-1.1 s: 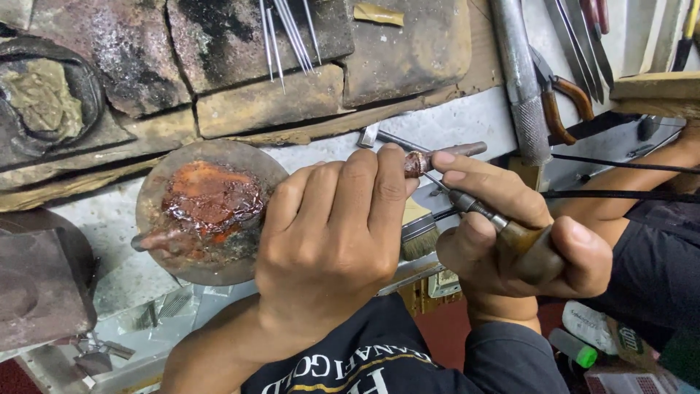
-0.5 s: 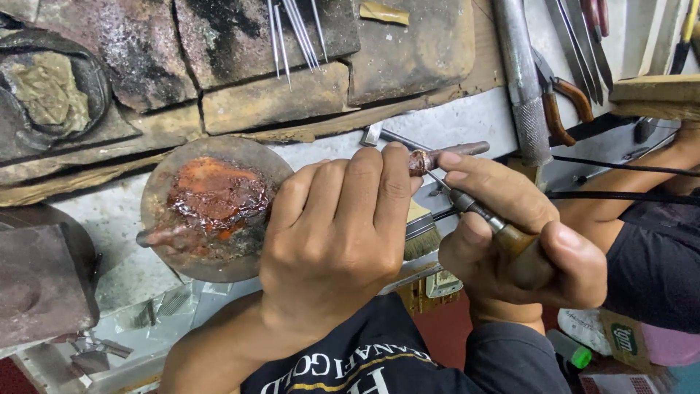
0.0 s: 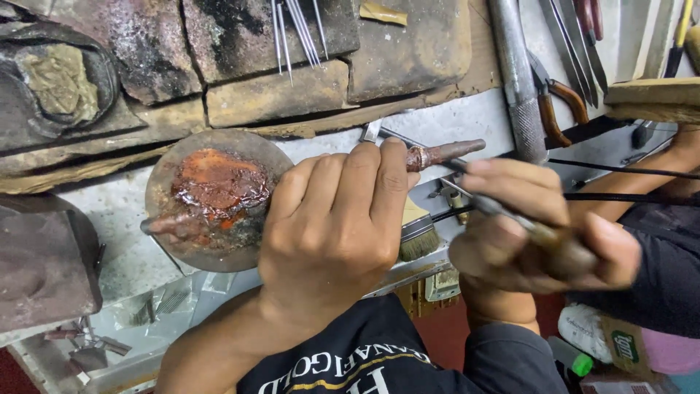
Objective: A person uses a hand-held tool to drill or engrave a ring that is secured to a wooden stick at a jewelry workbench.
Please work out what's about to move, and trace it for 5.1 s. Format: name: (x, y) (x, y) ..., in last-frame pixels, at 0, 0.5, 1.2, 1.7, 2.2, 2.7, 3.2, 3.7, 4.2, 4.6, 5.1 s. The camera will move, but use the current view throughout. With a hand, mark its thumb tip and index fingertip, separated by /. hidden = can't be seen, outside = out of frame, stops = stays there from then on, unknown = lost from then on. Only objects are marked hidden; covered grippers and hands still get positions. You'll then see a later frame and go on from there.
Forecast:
wooden-handled engraving tool: (525, 225) (556, 289) (445, 297) (572, 221) (496, 341) outside outside outside outside outside outside
small metal ring: (421, 158) (420, 163) (420, 163) (420, 163) (394, 264) (285, 385) (282, 390) (282, 393) outside outside outside
wax-coated wooden stick on round base: (306, 186) (315, 188) (315, 188) (315, 188) (285, 237) (234, 307) (226, 308) (221, 323) (217, 337) (206, 352) (200, 358)
left hand: (424, 171)/(391, 144) (451, 260)/(457, 236) (405, 305)/(389, 300) (293, 271)/(241, 288) (216, 285)/(148, 303) (196, 350)/(177, 353) (271, 393)/(257, 390) outside outside/(259, 393) outside outside
right hand: (526, 214)/(575, 217) (528, 290)/(573, 269) (404, 287)/(411, 269) (478, 167)/(485, 150) (431, 288)/(445, 284) outside (302, 367)/(299, 351) (298, 365)/(297, 354) (303, 365)/(298, 351) (303, 363)/(299, 360) (321, 390)/(313, 370)

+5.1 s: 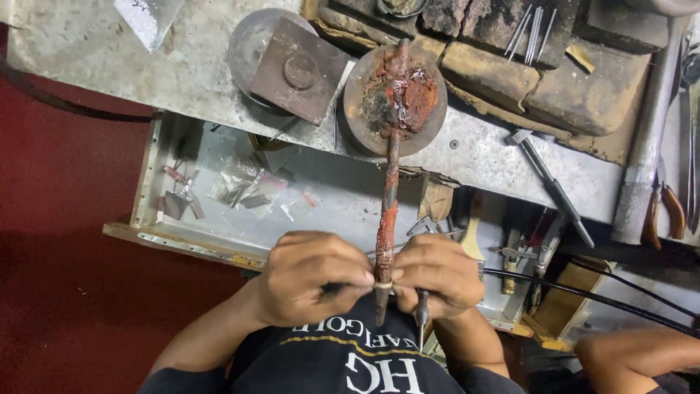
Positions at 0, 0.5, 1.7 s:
wooden-handled engraving tool: (422, 304) (475, 340) (521, 161)
small metal ring: (383, 285) (356, 348) (380, 205)
wax-coated wooden stick on round base: (392, 177) (404, 196) (404, 196)
left hand: (373, 287)/(369, 279) (354, 344)/(361, 332) (389, 225)/(340, 197)
right hand: (397, 291)/(392, 278) (427, 296)/(437, 297) outside

